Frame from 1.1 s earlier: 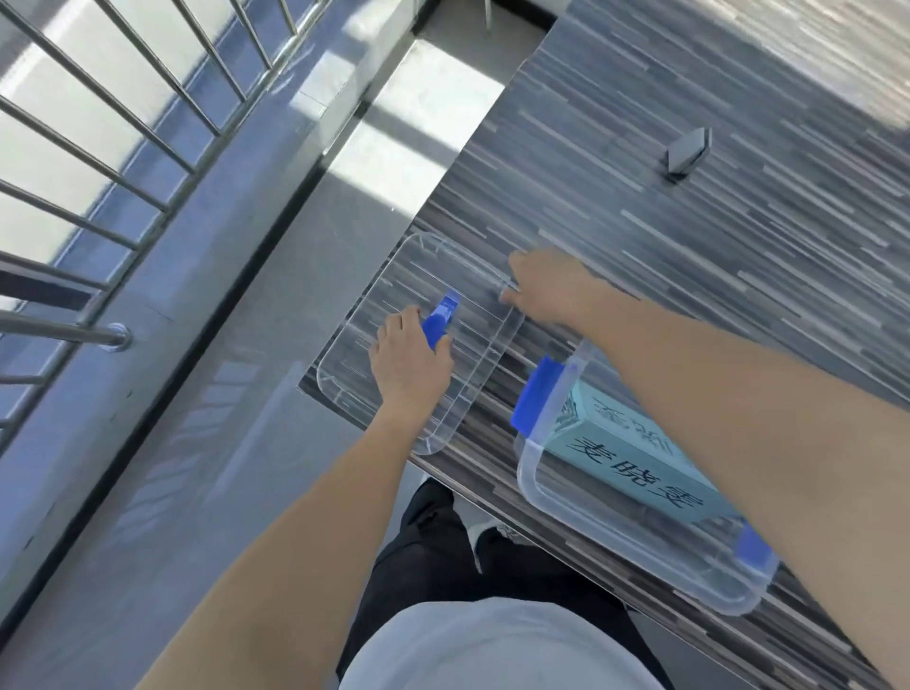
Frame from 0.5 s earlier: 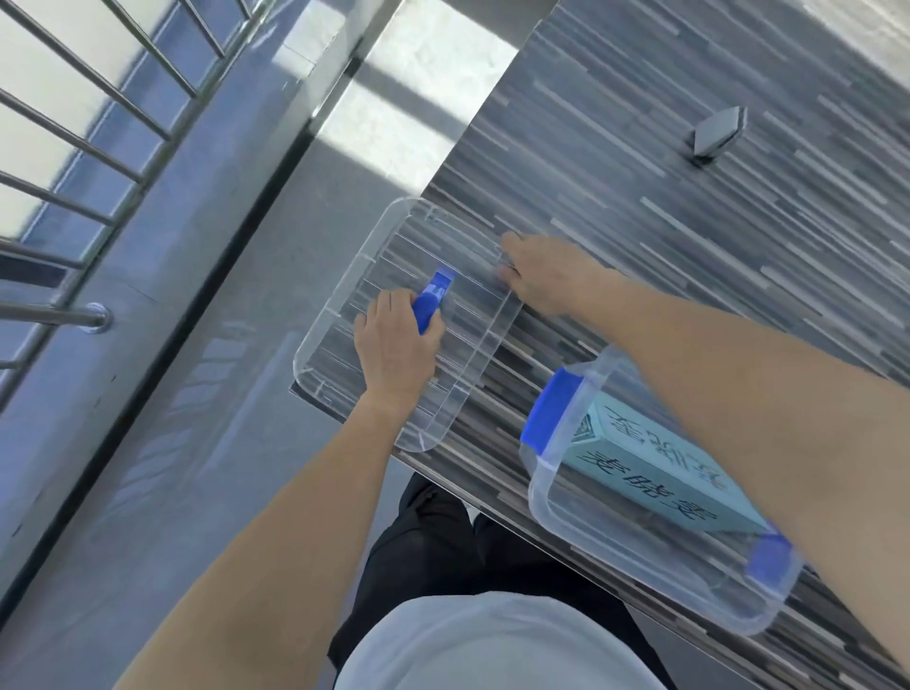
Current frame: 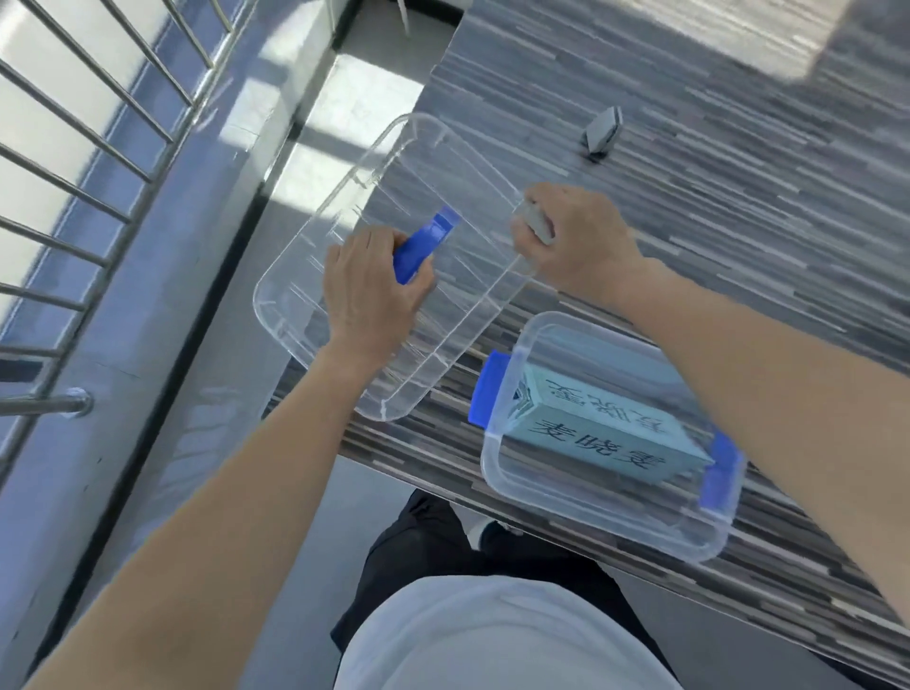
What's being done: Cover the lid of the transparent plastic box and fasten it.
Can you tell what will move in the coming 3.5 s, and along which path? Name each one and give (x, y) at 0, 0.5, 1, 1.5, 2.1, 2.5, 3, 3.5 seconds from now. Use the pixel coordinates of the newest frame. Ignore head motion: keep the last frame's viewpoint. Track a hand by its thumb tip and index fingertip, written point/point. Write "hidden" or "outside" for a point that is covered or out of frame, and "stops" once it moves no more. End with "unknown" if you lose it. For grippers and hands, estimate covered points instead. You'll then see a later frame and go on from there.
clear plastic lid with blue handle: (402, 265) (560, 317) (625, 411) (627, 433) (633, 441) (611, 427) (624, 432) (621, 431)
left hand: (421, 262)/(402, 256) (579, 330)/(563, 309) (636, 421)/(636, 399) (633, 444)/(635, 420) (639, 430)/(624, 375) (541, 394)/(486, 366) (535, 385)/(529, 390) (531, 383)/(527, 388)
right hand: (524, 216)/(535, 212) (694, 358)/(711, 353) (739, 490)/(755, 473) (729, 521)/(742, 508) (742, 486)/(780, 469) (723, 452)/(746, 447) (739, 456)/(719, 460) (744, 460)/(739, 452)

